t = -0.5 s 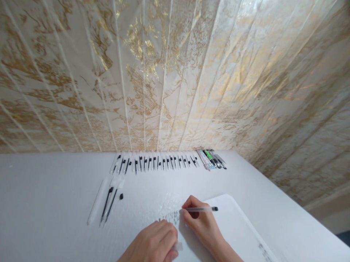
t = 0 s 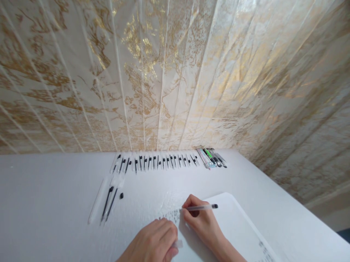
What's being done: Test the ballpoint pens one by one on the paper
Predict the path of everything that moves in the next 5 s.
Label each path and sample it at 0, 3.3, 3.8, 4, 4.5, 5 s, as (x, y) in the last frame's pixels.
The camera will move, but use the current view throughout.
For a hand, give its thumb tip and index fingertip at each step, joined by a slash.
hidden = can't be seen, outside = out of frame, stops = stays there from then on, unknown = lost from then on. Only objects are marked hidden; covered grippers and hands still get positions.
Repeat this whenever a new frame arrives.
clear ballpoint pen with black end: (200, 207) (221, 159) (222, 160) stops
right hand: (185, 212)/(186, 215) (220, 156)/(222, 155) (222, 156)/(224, 156) (222, 156)/(224, 156) (227, 150)/(225, 149) (190, 184)/(183, 177)

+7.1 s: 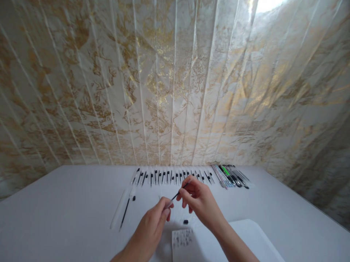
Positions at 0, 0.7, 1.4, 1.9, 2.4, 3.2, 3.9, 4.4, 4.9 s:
clear ballpoint pen barrel: (165, 209) (169, 212) (170, 213) (171, 211) (170, 209) (171, 208) (173, 206) (172, 203) (180, 189)
small black pen end cap: (185, 222) (179, 202) (177, 208) hidden hidden hidden hidden (175, 204) (191, 169)
left hand: (169, 207)/(172, 214) (170, 212)/(174, 214) (171, 213)/(174, 217) (170, 212)/(174, 220) (172, 211)/(174, 220) (171, 210)/(173, 217) (173, 210)/(173, 219) (171, 208)/(174, 212) (168, 182)/(176, 183)
right hand: (179, 191)/(182, 192) (184, 207)/(179, 206) (180, 210)/(175, 212) (174, 205)/(177, 215) (172, 200)/(179, 216) (171, 201)/(176, 211) (174, 198)/(181, 214) (175, 196)/(183, 210) (172, 196)/(174, 200)

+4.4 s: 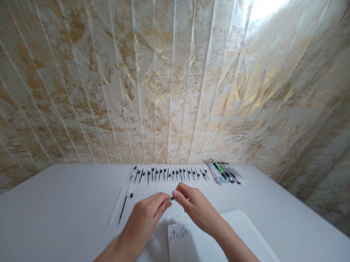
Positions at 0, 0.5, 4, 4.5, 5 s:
clear ballpoint pen barrel: (169, 199) (178, 187) (232, 160) (236, 173) (242, 174)
small black pen end cap: (172, 198) (187, 165) (227, 153) hidden hidden
left hand: (169, 202)/(171, 206) (165, 178)/(173, 179) unknown
right hand: (172, 191)/(179, 204) (170, 191)/(171, 195) (233, 167)/(233, 172) (237, 172)/(240, 171) unknown

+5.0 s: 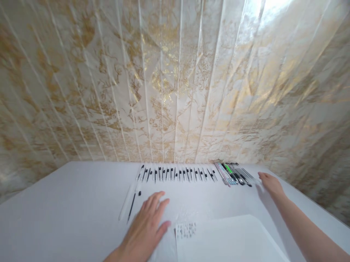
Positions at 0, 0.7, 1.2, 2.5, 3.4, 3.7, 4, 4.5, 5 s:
clear ballpoint pen barrel: (125, 204) (149, 210) (166, 214) (150, 194) (156, 199) (151, 191) (162, 199) (165, 207) (169, 211)
black ink refill: (131, 207) hidden hidden (173, 194) (164, 197) hidden hidden hidden hidden
small black pen end cap: (139, 194) (139, 194) (139, 194) (139, 194) (159, 194) (166, 194) (174, 194) (174, 205) (175, 209)
left hand: (166, 221)/(168, 203) (138, 219)/(150, 219) (159, 217)/(166, 218) (150, 198)/(154, 199) (156, 201)/(160, 203) (151, 194)/(154, 196) (158, 205)/(162, 205) (162, 209)/(168, 210) (165, 214)/(171, 214)

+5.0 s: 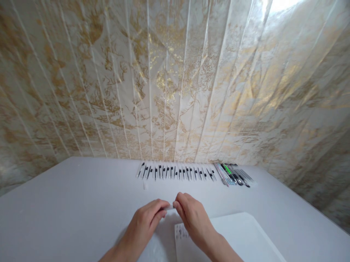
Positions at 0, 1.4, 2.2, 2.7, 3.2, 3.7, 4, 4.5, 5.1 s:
clear ballpoint pen barrel: (168, 208) (173, 205) (177, 196) (201, 189) (221, 229) (218, 204) (228, 214) (215, 213) (215, 216)
small black pen end cap: (174, 206) hidden (180, 196) (220, 184) (241, 234) (234, 201) (247, 222) (231, 213) (231, 219)
left hand: (165, 210)/(171, 211) (170, 208)/(175, 208) (172, 196)/(176, 197) (155, 179)/(163, 176) (143, 189)/(151, 192) (184, 236)/(189, 229) (183, 222)/(185, 226) (183, 212)/(184, 214) (180, 207)/(182, 212)
right hand: (175, 201)/(176, 211) (178, 200)/(181, 209) (180, 193)/(185, 207) (183, 194)/(177, 193) (200, 222)/(205, 228) (203, 201)/(206, 209) (208, 204)/(205, 208) (200, 212)/(203, 216) (200, 214)/(199, 216)

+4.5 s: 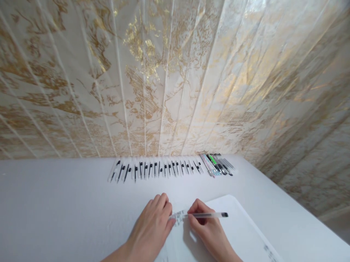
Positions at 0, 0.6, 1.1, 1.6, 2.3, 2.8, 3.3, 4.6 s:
clear ballpoint pen barrel: (206, 215) (206, 219) (206, 219) (206, 218) (206, 217) (217, 213) (204, 224) (219, 196)
small black pen end cap: (225, 215) (225, 222) (222, 218) (222, 215) (223, 213) (236, 215) (231, 225) (219, 172)
left hand: (170, 218)/(171, 221) (166, 213)/(168, 220) (166, 214)/(168, 220) (166, 214)/(168, 221) (166, 213)/(168, 220) (167, 214)/(171, 207) (177, 228)/(175, 201) outside/(204, 232)
right hand: (190, 216)/(193, 222) (190, 219)/(189, 222) (189, 221)/(191, 226) (190, 221)/(192, 225) (190, 222)/(192, 226) (196, 210)/(197, 215) (187, 226)/(188, 231) (214, 197)/(209, 206)

